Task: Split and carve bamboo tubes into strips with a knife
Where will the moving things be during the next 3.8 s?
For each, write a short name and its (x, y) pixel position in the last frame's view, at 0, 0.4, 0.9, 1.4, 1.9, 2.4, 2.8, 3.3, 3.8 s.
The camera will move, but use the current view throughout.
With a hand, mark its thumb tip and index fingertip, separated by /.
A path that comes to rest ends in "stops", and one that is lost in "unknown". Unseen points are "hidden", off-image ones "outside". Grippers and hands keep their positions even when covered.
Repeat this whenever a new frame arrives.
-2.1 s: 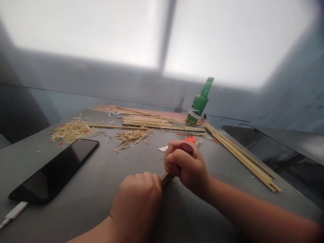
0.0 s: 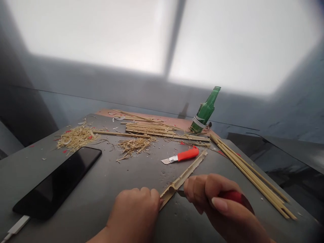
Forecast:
split bamboo half-tube: (175, 186) (172, 188) (171, 190) (172, 189) (171, 190) (175, 192) (177, 191) (174, 193) (174, 193)
dark red-handled carving knife: (223, 196) (208, 190) (204, 188) (207, 197) (204, 205) (221, 206) (221, 202) (204, 191) (202, 192)
left hand: (152, 199)/(149, 210) (145, 204)/(149, 216) (147, 203)/(149, 215) (153, 200)/(150, 212) (153, 202)/(150, 212) (150, 208)/(152, 219) stops
right hand: (214, 198)/(222, 212) (199, 194)/(207, 205) (188, 187)/(201, 199) (194, 207)/(208, 215) (188, 208)/(203, 216) (209, 204)/(223, 222) (251, 200)/(223, 218) (210, 182)/(208, 208) (205, 182)/(203, 207)

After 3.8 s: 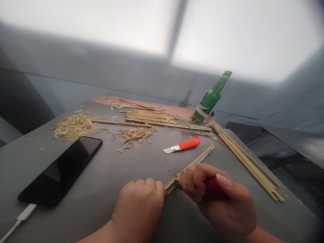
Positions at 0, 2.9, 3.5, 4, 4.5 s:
dark red-handled carving knife: (210, 187) (214, 204) (213, 203) (211, 197) (210, 192)
left hand: (151, 193)/(153, 202) (146, 193)/(151, 200) (147, 193)/(151, 201) (144, 196)/(151, 202) (147, 193)/(152, 201)
right hand: (215, 178)/(210, 200) (208, 203)/(199, 201) (207, 202)/(197, 199) unknown

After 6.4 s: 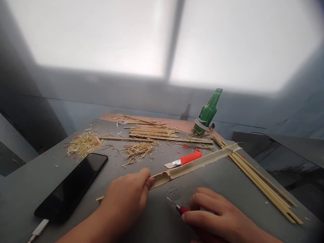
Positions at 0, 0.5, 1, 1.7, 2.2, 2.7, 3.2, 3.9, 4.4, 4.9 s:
split bamboo half-tube: (171, 175) (175, 169) (171, 158) (167, 160) (171, 166) (175, 174) (174, 173) (168, 166) (167, 168) (166, 169)
dark red-handled carving knife: (197, 226) (201, 232) (214, 215) (196, 198) (192, 214) (186, 217) (185, 217) (184, 202) (183, 201) (183, 200)
left hand: (147, 178)/(144, 190) (164, 179)/(155, 198) (168, 177)/(158, 190) (167, 180)/(162, 194) (174, 196)/(162, 205) (174, 194)/(159, 206) (175, 191)/(159, 205) (168, 187)/(158, 196) (161, 191)/(159, 196) (162, 191)/(159, 197)
right hand: (190, 241)/(184, 231) (191, 242)/(182, 229) (195, 225)/(187, 197) (195, 206)/(182, 177) (185, 228)/(174, 199) (174, 239)/(172, 226) (173, 230)/(175, 225) (174, 218)/(178, 211) unknown

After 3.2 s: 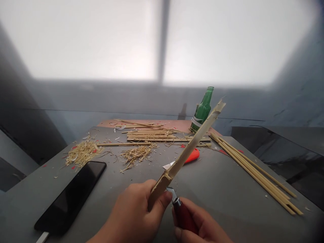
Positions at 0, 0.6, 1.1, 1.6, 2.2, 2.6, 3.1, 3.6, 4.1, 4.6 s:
split bamboo half-tube: (170, 175) (165, 168) (164, 170) (163, 171) (162, 167) (165, 164) (171, 166) (176, 169) (182, 172) (178, 170)
dark red-handled carving knife: (184, 217) (181, 203) (181, 202) (181, 201) (181, 196) (187, 185) (201, 180) (200, 184) (202, 182) (211, 167)
left hand: (171, 193)/(157, 208) (165, 189)/(157, 199) (160, 193)/(157, 199) (160, 194)/(158, 200) (160, 183)/(162, 192) (170, 184)/(168, 193) (168, 200)/(169, 203) unknown
right hand: (171, 232)/(175, 227) (172, 220)/(176, 212) unknown

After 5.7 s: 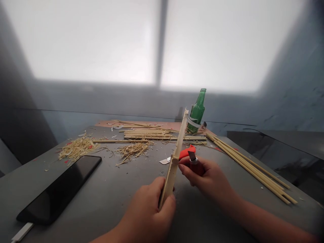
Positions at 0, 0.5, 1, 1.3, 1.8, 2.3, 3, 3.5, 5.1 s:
split bamboo half-tube: (175, 159) (176, 159) (177, 159) (176, 160) (145, 148) (135, 149) (140, 147) (147, 145) (178, 189)
dark red-handled carving knife: (196, 167) (195, 167) (194, 167) (197, 161) (207, 145) (179, 189) (197, 145) (195, 152) (199, 150)
right hand: (178, 166)/(178, 168) (182, 166)/(183, 174) (183, 165)/(189, 175) (187, 158)/(192, 166) (199, 146)/(202, 150) (166, 195)/(163, 195) (191, 147)/(185, 139) (188, 152)/(188, 155) (199, 146)/(190, 141)

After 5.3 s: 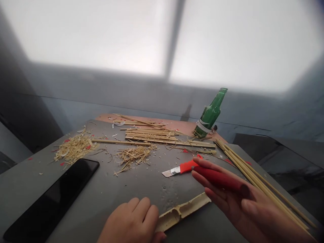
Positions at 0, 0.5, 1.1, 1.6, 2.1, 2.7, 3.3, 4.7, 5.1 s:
split bamboo half-tube: (180, 211) (177, 212) (172, 207) (166, 211) (163, 214) (171, 208) (174, 202) (172, 206) (170, 207)
dark red-handled carving knife: (219, 179) (242, 205) (204, 213) (193, 218) (185, 214) (163, 181) (155, 171) hidden (202, 212)
left hand: (152, 229)/(147, 229) (146, 227)/(146, 227) (144, 220)/(143, 228) (134, 227)/(142, 232) (135, 226)/(144, 230) (139, 220)/(143, 224) (146, 217)/(148, 224) (143, 219)/(150, 223) (143, 218)/(149, 224)
right hand: (227, 192)/(207, 166) (216, 202)/(217, 207) (213, 182)/(197, 205) (194, 206)/(182, 224) (181, 204)/(176, 223) (153, 165)/(156, 183) (145, 157)/(148, 168) unknown

